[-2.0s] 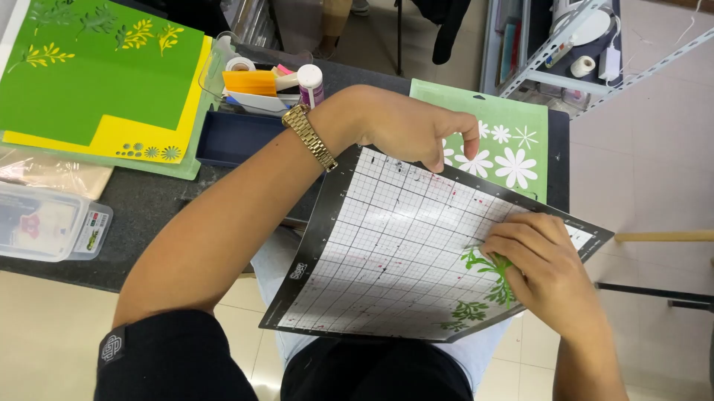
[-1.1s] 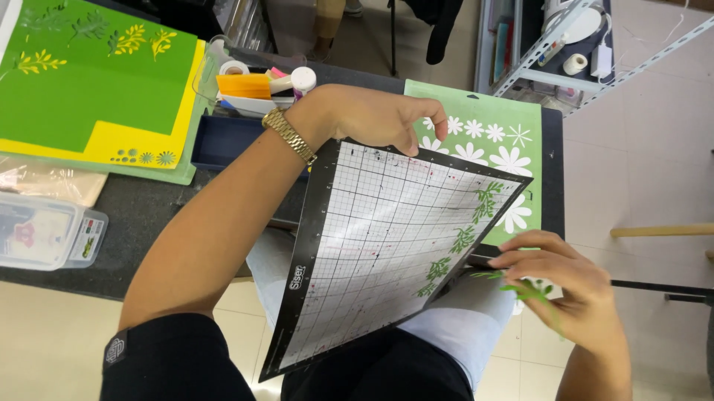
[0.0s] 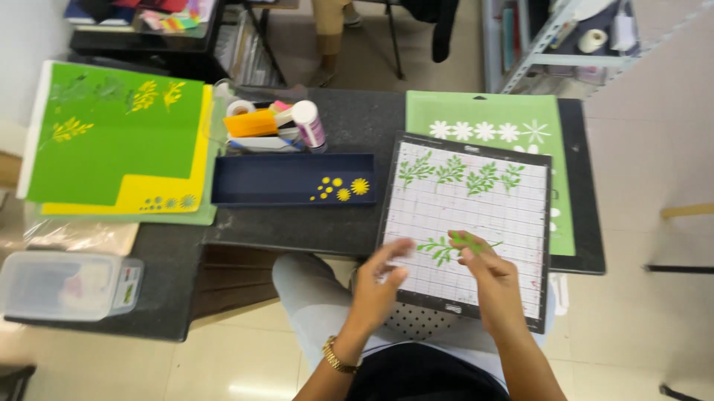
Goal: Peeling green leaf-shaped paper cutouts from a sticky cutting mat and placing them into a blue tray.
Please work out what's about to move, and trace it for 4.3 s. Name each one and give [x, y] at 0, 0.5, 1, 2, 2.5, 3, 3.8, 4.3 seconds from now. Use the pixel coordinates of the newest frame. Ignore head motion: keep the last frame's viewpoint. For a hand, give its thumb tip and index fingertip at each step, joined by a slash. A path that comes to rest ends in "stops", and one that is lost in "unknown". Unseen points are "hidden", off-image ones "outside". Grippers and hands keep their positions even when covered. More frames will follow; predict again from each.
gridded sticky cutting mat: [469, 228] [469, 228] [469, 228] [463, 221] [473, 229] [460, 228] [328, 335] [344, 360]
green paper leaf cutout: [448, 248] [396, 253] [285, 183] [255, 180] stops
green paper leaf cutout: [416, 170] [416, 170] [416, 170] [413, 165] [422, 167] [474, 186] [455, 369] [454, 373]
left hand: [405, 270]/[412, 242] [372, 240]/[375, 239] [269, 169]/[268, 170] [345, 220]/[348, 215] [399, 216]/[392, 205] [396, 194]/[395, 198] [500, 317]/[449, 284] [486, 296]/[436, 274]
right hand: [462, 252]/[448, 248] [420, 234]/[407, 238] [455, 252]/[450, 239] [525, 270]/[553, 275] [534, 301]/[534, 290] [431, 337]/[431, 321] [474, 348]/[471, 336] [459, 341]/[461, 336]

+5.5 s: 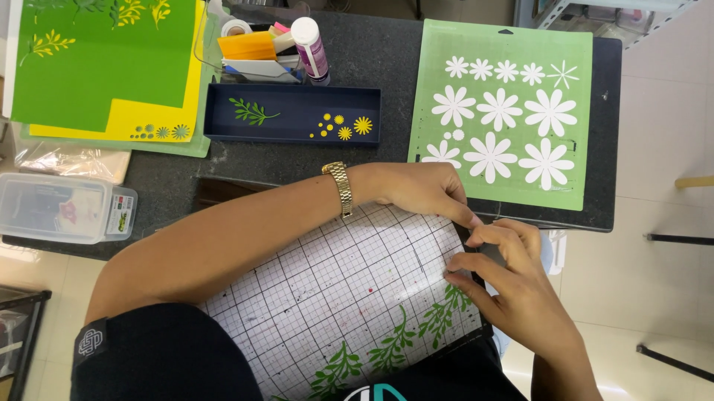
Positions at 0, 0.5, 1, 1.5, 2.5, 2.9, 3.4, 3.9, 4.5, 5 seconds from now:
gridded sticky cutting mat: [335, 295] [336, 297] [333, 296] [334, 295] [334, 294] [325, 284] [369, 181] [459, 220] [552, 208] [562, 198]
green paper leaf cutout: [444, 312] [445, 312] [441, 310] [441, 310] [437, 309] [433, 294] [481, 199] [503, 185] [525, 185] [535, 181]
left hand: [484, 227]/[436, 219] [478, 226]/[432, 218] [474, 227]/[425, 208] [466, 226]/[418, 209] [466, 221]/[419, 202] [462, 210]/[414, 187] outside/[306, 25] [361, 238]/[371, 176] [458, 224]/[437, 256] [470, 218]/[448, 257]
right hand: [449, 279]/[452, 267] [455, 277]/[456, 271] [452, 282]/[452, 280] [459, 288]/[462, 290] [451, 290]/[445, 278] [459, 285]/[451, 262] [564, 232]/[546, 230] [604, 225]/[629, 188] [477, 223]/[514, 208] [497, 211]/[513, 209]

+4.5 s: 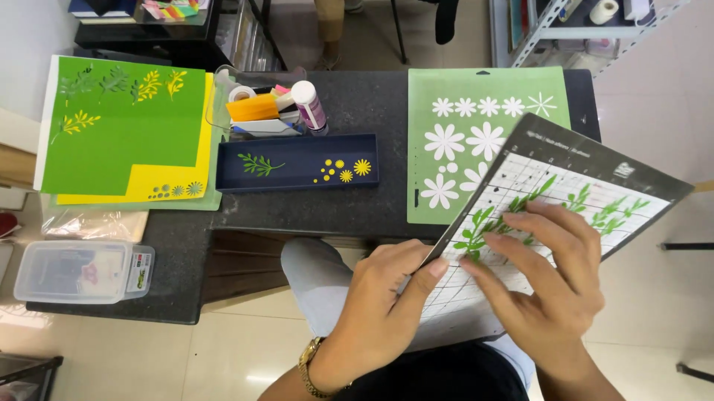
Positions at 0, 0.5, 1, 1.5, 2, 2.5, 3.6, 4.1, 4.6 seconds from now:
gridded sticky cutting mat: [519, 239] [524, 231] [506, 221] [504, 230] [373, 232] [275, 256] [290, 257] [301, 254] [300, 253]
green paper leaf cutout: [496, 221] [504, 216] [492, 222] [491, 221] [431, 233] [413, 312] [424, 315] stops
left hand: [442, 260]/[429, 289] [451, 255]/[438, 290] [466, 272]/[461, 278] [458, 265]/[463, 271] [404, 211]/[375, 224] [399, 266]/[409, 251] [413, 258]/[418, 257] [413, 259]/[416, 261] [418, 256]/[422, 255]
right hand: [461, 256]/[490, 242] [476, 245]/[489, 242] [485, 261]/[514, 236] [482, 261]/[504, 237] [492, 268]/[491, 270] [415, 298]/[415, 285] [432, 292]/[434, 287] [429, 297]/[434, 296] [430, 297]/[431, 287]

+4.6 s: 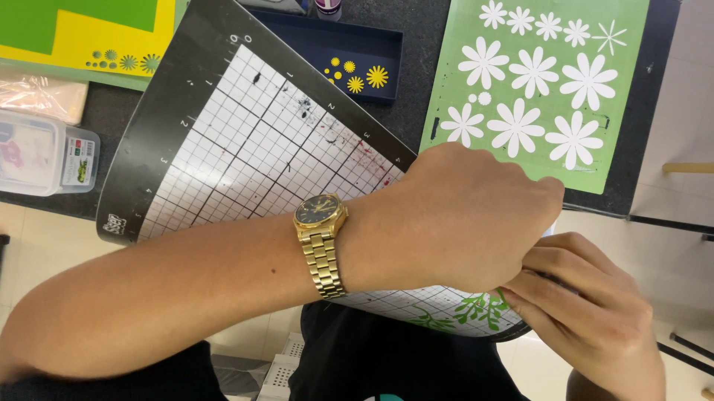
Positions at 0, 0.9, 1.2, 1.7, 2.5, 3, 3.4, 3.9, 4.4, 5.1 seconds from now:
gridded sticky cutting mat: [318, 195] [330, 193] [327, 193] [333, 191] [327, 189] stops
left hand: [500, 232]/[504, 231] [506, 225]/[519, 220] [508, 223]/[518, 221] [502, 228]/[516, 224] [509, 238]/[523, 221] [512, 237]/[525, 214] [510, 234]/[525, 208] [513, 229]/[522, 211] stops
right hand: [498, 286]/[504, 275] [513, 277]/[524, 283] [513, 288]/[508, 278] [520, 286]/[500, 266] [534, 257]/[530, 276] [510, 268]/[513, 274] [511, 279]/[516, 278] [504, 289]/[510, 284] [514, 304]/[509, 283] [513, 267]/[517, 257]

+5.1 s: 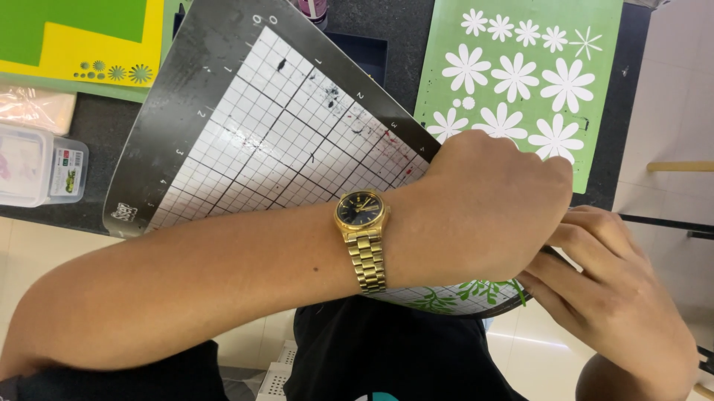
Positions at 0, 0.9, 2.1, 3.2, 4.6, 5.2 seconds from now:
gridded sticky cutting mat: [329, 189] [336, 187] [335, 208] [343, 229] [336, 209] [363, 219]
green paper leaf cutout: [489, 291] [493, 293] [494, 301] [487, 295] [499, 284] [544, 164]
left hand: [513, 225]/[521, 208] [514, 230]/[524, 214] [529, 241]/[535, 210] [509, 235]/[541, 199] [509, 200]/[550, 156] [511, 66]/[499, 48]
right hand: [516, 264]/[519, 253] [522, 281]/[511, 264] [518, 303]/[505, 284] [513, 316]/[498, 284] [531, 304]/[519, 280] [604, 224]/[678, 155]

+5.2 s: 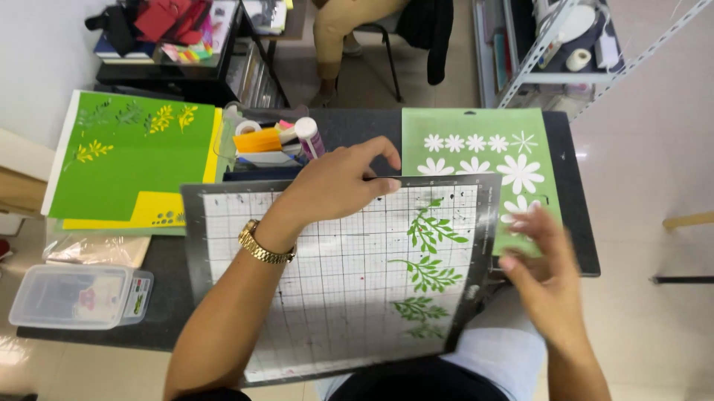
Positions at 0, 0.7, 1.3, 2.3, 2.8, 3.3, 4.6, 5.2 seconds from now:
gridded sticky cutting mat: [340, 273] [429, 275] [432, 279] [373, 320] [368, 317] [365, 308] stops
green paper leaf cutout: [433, 227] [483, 209] [503, 208] [468, 337] [449, 334] [459, 324] [471, 331] [465, 325]
left hand: [397, 184]/[394, 176] [434, 193]/[451, 179] [468, 212]/[478, 193] [357, 220]/[369, 244] [349, 220]/[358, 247] [339, 211]/[353, 236] [337, 211]/[348, 235] [335, 209]/[351, 229]
right hand: [503, 261]/[528, 212] [532, 274]/[523, 253] [545, 278]/[537, 251] [455, 365]/[448, 347] [458, 326]/[453, 311] [468, 310]/[461, 307] [483, 322]/[472, 321] [473, 312]/[467, 311]

